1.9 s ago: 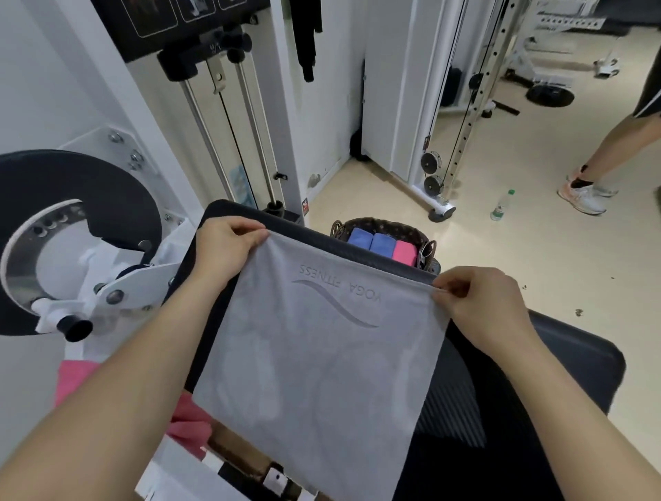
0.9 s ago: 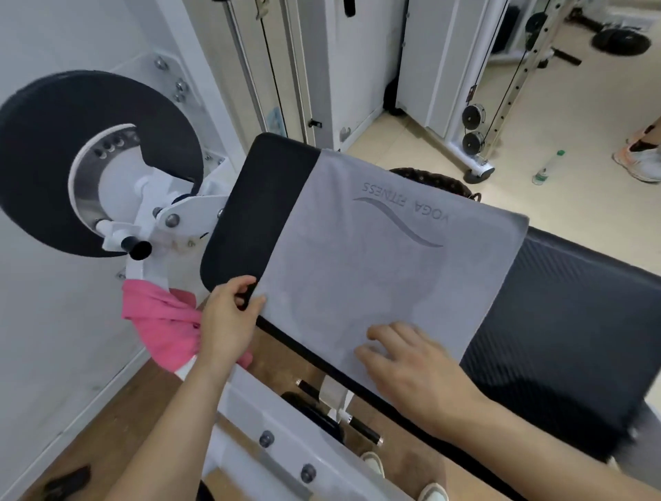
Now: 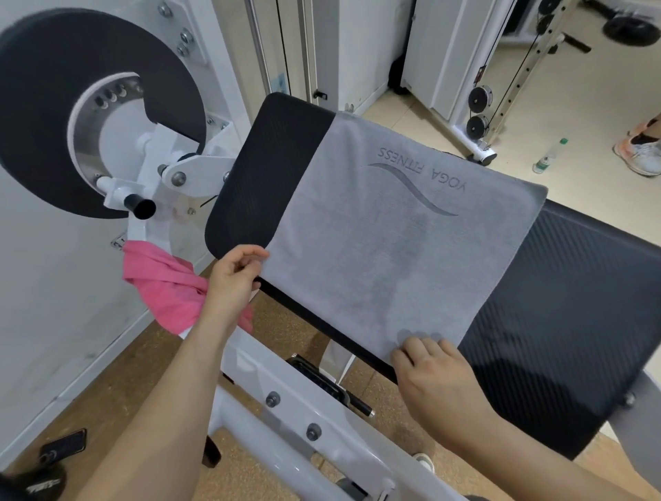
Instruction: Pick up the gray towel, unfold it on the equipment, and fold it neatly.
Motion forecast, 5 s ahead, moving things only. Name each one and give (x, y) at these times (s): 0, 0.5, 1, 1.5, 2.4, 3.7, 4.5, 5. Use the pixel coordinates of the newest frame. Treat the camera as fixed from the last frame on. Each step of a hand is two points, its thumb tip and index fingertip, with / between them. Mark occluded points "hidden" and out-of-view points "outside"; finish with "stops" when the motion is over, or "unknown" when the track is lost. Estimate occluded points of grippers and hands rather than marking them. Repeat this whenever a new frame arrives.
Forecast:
gray towel: (398, 232) (392, 238) (396, 230) (402, 211) (409, 201) (421, 195) (398, 249) (375, 254)
left hand: (257, 263)/(272, 255) (254, 276)/(268, 259) (250, 261)/(262, 247) (306, 139)/(311, 137) (335, 115)/(330, 103) (312, 195)/(317, 197) (325, 302)/(318, 289) (304, 301)/(314, 291)
right hand: (414, 371)/(405, 372) (418, 378)/(412, 372) (432, 342)/(423, 336) (518, 212)/(503, 210) (525, 199)/(520, 175) (497, 269)/(477, 256) (412, 136)/(428, 154) (410, 147)/(414, 136)

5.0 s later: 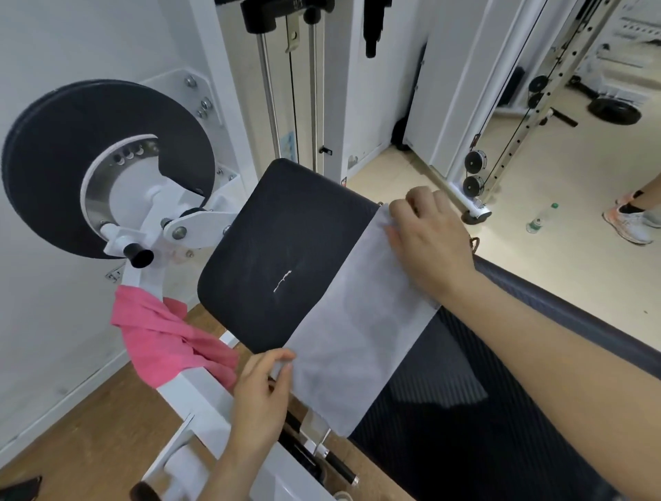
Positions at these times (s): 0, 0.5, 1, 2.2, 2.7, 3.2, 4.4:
gray towel: (362, 322) (372, 306) (378, 300) (369, 311) (368, 310) (384, 312) (382, 306)
left hand: (287, 364)/(298, 355) (284, 364)/(291, 355) (271, 395)/(293, 353) (342, 338)/(329, 342) (361, 252)/(361, 248) (367, 252)/(363, 245) (377, 343)/(379, 304)
right hand: (399, 224)/(403, 214) (310, 352)/(323, 309) (335, 401)/(331, 390) (339, 365)/(359, 291) (417, 283)/(416, 277) (425, 276)/(428, 270) (408, 299)/(401, 282)

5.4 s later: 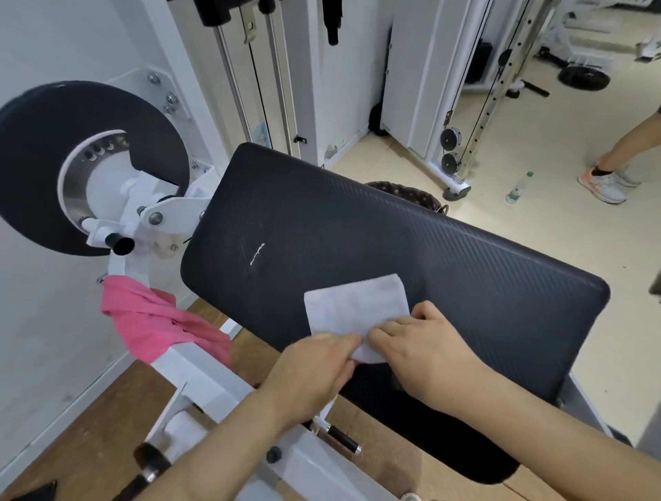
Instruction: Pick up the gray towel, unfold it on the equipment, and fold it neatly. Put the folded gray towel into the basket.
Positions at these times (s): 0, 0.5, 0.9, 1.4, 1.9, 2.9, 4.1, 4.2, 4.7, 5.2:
gray towel: (356, 315) (396, 371) (387, 359) (392, 353) (390, 339) (439, 472) hidden hidden outside outside
left hand: (353, 356)/(366, 338) (377, 401)/(386, 382) (361, 354)/(355, 340) (368, 375)/(373, 349) (366, 378)/(370, 340) (459, 442)/(412, 396) unknown
right hand: (394, 358)/(380, 349) (429, 391)/(426, 378) (419, 345)/(430, 343) (417, 333)/(435, 324) (438, 362)/(424, 334) (455, 432)/(445, 404) unknown

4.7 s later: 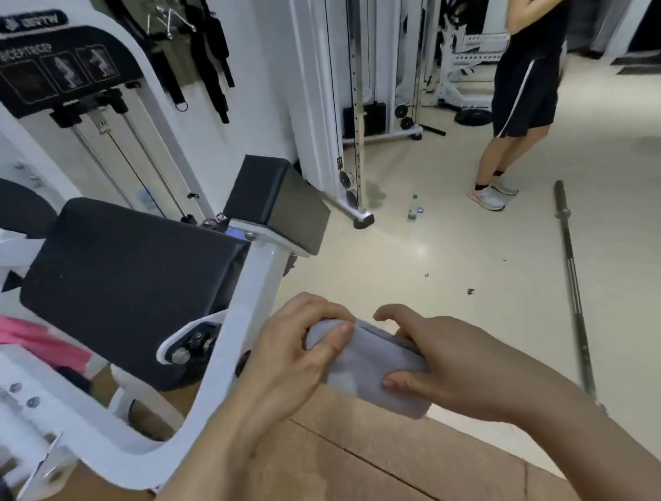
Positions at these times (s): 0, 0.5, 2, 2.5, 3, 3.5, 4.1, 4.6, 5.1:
gray towel: (369, 364) (408, 260) (254, 219) (245, 248) (245, 248) (245, 249) (235, 242) stops
left hand: (347, 324)/(358, 323) (420, 246)/(405, 242) (241, 204)/(240, 198) (227, 240)/(225, 236) (229, 237)/(225, 233) (237, 238)/(229, 239) (234, 234)/(227, 233) (276, 187)/(277, 183) (377, 236)/(367, 219)
right hand: (383, 381)/(377, 335) (427, 235)/(421, 235) (253, 192)/(248, 191) (237, 220)/(233, 223) (238, 227)/(231, 232) (237, 227)/(235, 228) (237, 213)/(231, 213) (261, 175)/(260, 175) (366, 205)/(371, 211)

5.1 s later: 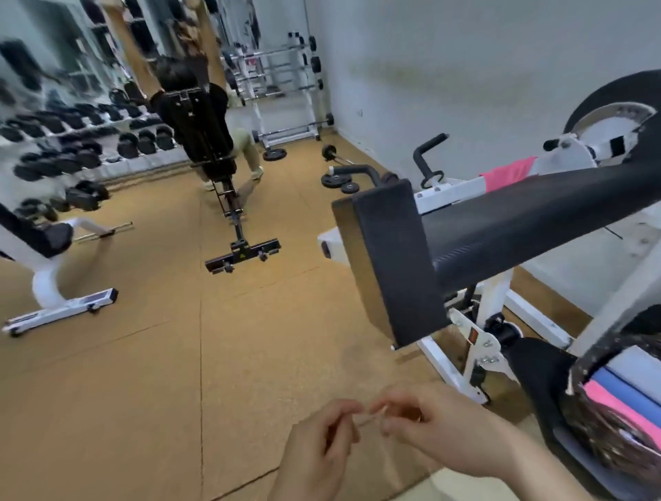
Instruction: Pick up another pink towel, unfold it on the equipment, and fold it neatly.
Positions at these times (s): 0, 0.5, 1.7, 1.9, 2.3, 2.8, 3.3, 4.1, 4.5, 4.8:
pink towel: (508, 174) (508, 174) (508, 174) (508, 174) (508, 174) (500, 171) (445, 131) (385, 155) (402, 179) (428, 187)
left hand: (346, 422)/(368, 415) (193, 261)/(205, 257) (367, 156)/(378, 159) (398, 150)/(408, 152) (462, 163)/(474, 165) (477, 168)/(474, 173) (451, 103)/(450, 103) (426, 117)/(424, 121) (452, 127)/(454, 132) (492, 121)/(504, 124)
right hand: (379, 415)/(361, 412) (242, 218)/(235, 200) (393, 159)/(421, 161) (414, 157)/(438, 157) (465, 173)/(483, 168) (480, 172)/(481, 176) (447, 105)/(449, 114) (388, 111)/(381, 118) (407, 144)/(397, 147) (430, 160)/(424, 168)

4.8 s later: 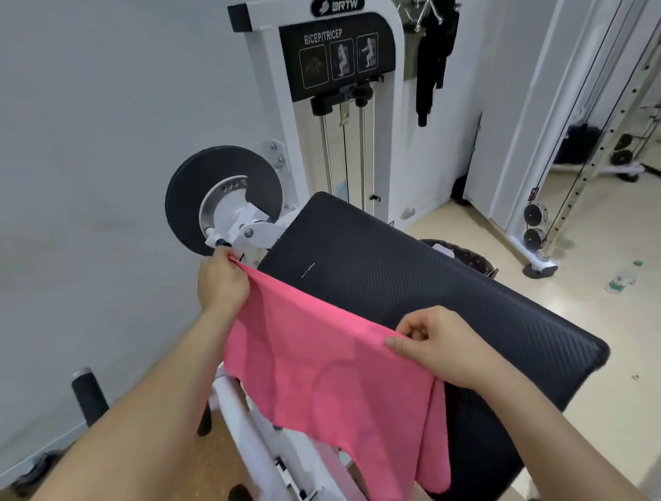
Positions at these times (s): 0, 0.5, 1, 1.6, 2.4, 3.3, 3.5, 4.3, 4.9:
pink towel: (336, 377) (354, 301) (362, 285) (349, 270) (352, 267) (389, 299) (391, 301) (393, 310) (379, 306)
left hand: (225, 266)/(235, 256) (295, 200)/(308, 199) (327, 194)/(329, 182) (370, 265)/(378, 259) (439, 308)/(433, 316) (478, 452)/(462, 416) (449, 460)/(454, 438) (450, 468)/(460, 471) (389, 421)/(388, 410)
right hand: (384, 340)/(398, 352) (409, 254)/(417, 268) (416, 240)/(433, 251) (457, 307)/(465, 289) (433, 291)/(429, 306) (517, 290)/(514, 286) (534, 294)/(530, 288) (525, 380)/(487, 312) (520, 301)/(500, 301)

